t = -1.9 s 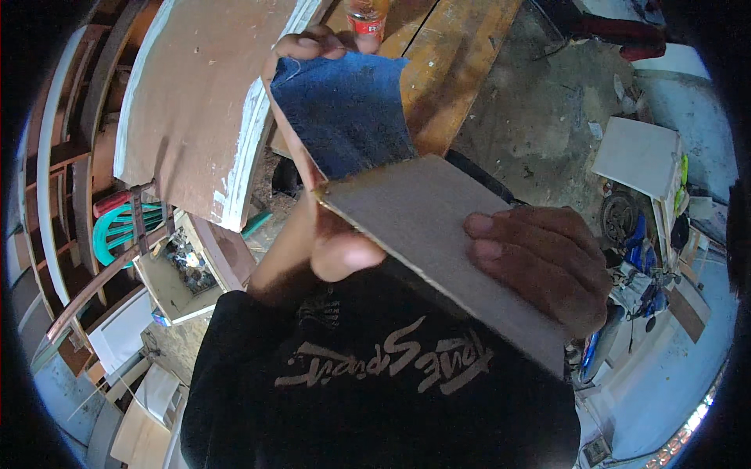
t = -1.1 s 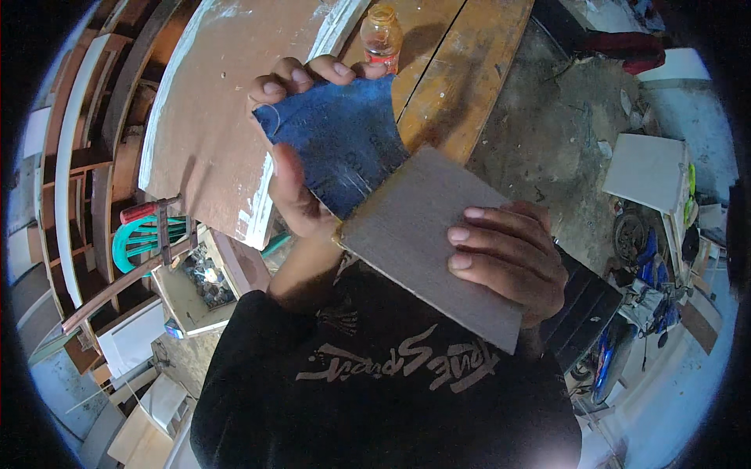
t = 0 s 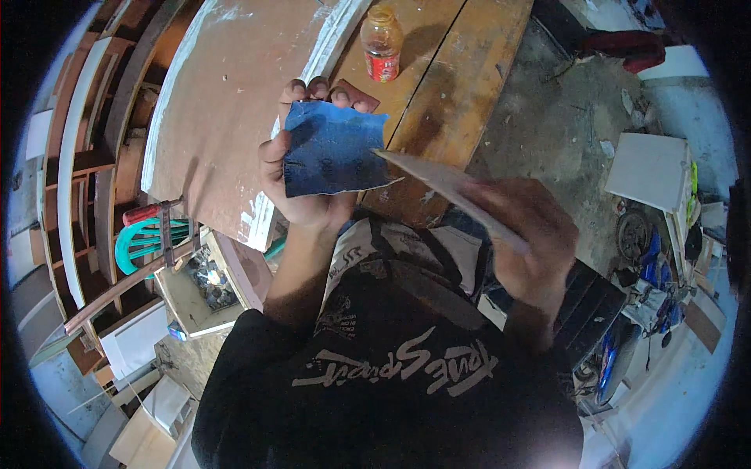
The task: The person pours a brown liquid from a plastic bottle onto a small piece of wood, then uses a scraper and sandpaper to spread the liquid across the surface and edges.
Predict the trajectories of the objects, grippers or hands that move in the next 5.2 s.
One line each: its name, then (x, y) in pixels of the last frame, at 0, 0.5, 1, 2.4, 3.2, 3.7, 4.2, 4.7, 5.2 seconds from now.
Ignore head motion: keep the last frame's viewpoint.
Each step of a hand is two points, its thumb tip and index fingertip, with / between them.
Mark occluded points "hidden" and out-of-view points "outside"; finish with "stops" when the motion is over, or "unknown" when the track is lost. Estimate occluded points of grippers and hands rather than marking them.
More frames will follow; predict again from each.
blue sandpaper sheet: (334, 149) (338, 157) (341, 171) (395, 162) (373, 149) (385, 126) (283, 166) (306, 186) (365, 184)
thin square wooden scraper board: (452, 196) (395, 247) (444, 213) (429, 176) (404, 240) (437, 278) (470, 157) (433, 135) (436, 134)
left hand: (271, 135)/(300, 85) (273, 152)/(304, 89) (267, 163)/(314, 76) (306, 115)/(397, 81) (274, 119)/(356, 96) (301, 90)/(351, 84) (206, 153)/(255, 124) (225, 170)/(273, 145) (301, 191)/(340, 112)
right hand: (482, 217)/(480, 184) (416, 277)/(397, 237) (466, 253)/(470, 208) (453, 205)/(438, 162) (412, 266)/(409, 224) (458, 300)/(445, 273) (483, 142)/(490, 135) (457, 133)/(481, 119) (408, 155)/(400, 176)

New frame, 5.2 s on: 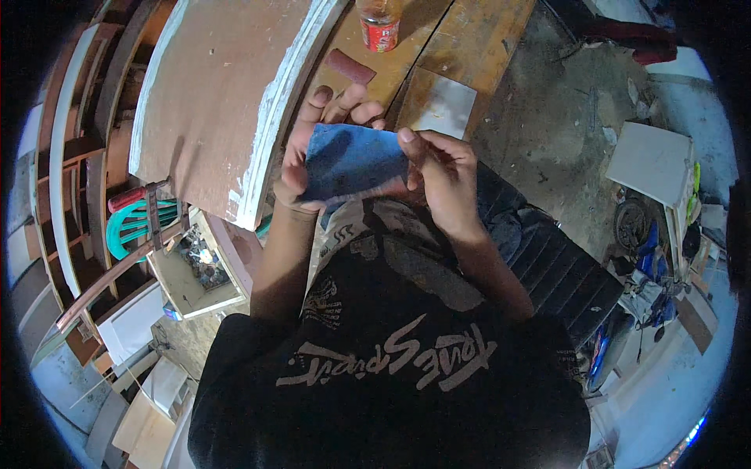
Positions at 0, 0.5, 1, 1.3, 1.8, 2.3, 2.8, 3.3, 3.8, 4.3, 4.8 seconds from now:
blue sandpaper sheet: (354, 162) (406, 143) (449, 68) (446, 48) (430, 41) stops
thin square wooden scraper board: (438, 107) (438, 107) (438, 107) (438, 107) (429, 107) (425, 110) (452, 88) outside outside outside outside
left hand: (283, 170)/(329, 82) (352, 168)/(344, 102) (245, 152)/(272, 134) (282, 156)/(293, 144) (294, 156)/(320, 137) (288, 152)/(313, 121) (309, 146)/(305, 142) (313, 168)/(318, 163) (319, 162)/(314, 160) (318, 137)/(325, 126) (322, 114)/(278, 102)
right hand: (404, 129)/(395, 152) (453, 136)/(450, 135) (483, 77)/(473, 84) (478, 46)/(475, 51) (456, 108)/(481, 96) (436, 121)/(469, 79) (501, 87)/(506, 74) (424, 21)/(398, 2) (410, 24)/(379, 6) (423, 39)/outside (424, 18)/outside

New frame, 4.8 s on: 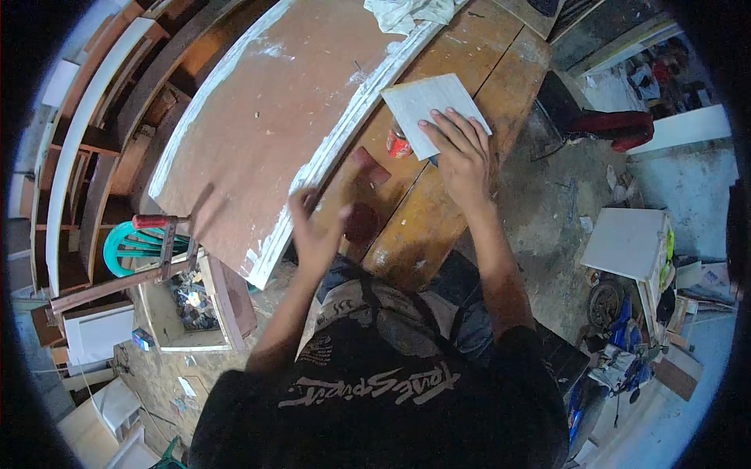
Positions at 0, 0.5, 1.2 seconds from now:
thin square wooden scraper board: (435, 115) (466, 68) (413, 108)
plastic bottle with red label: (398, 143) (406, 121) hidden
left hand: (347, 205)/(313, 185) (419, 134)/(405, 103) (395, 154)/(363, 123)
right hand: (441, 141)/(425, 120) (483, 99)/(483, 73) (452, 175)/(456, 138)

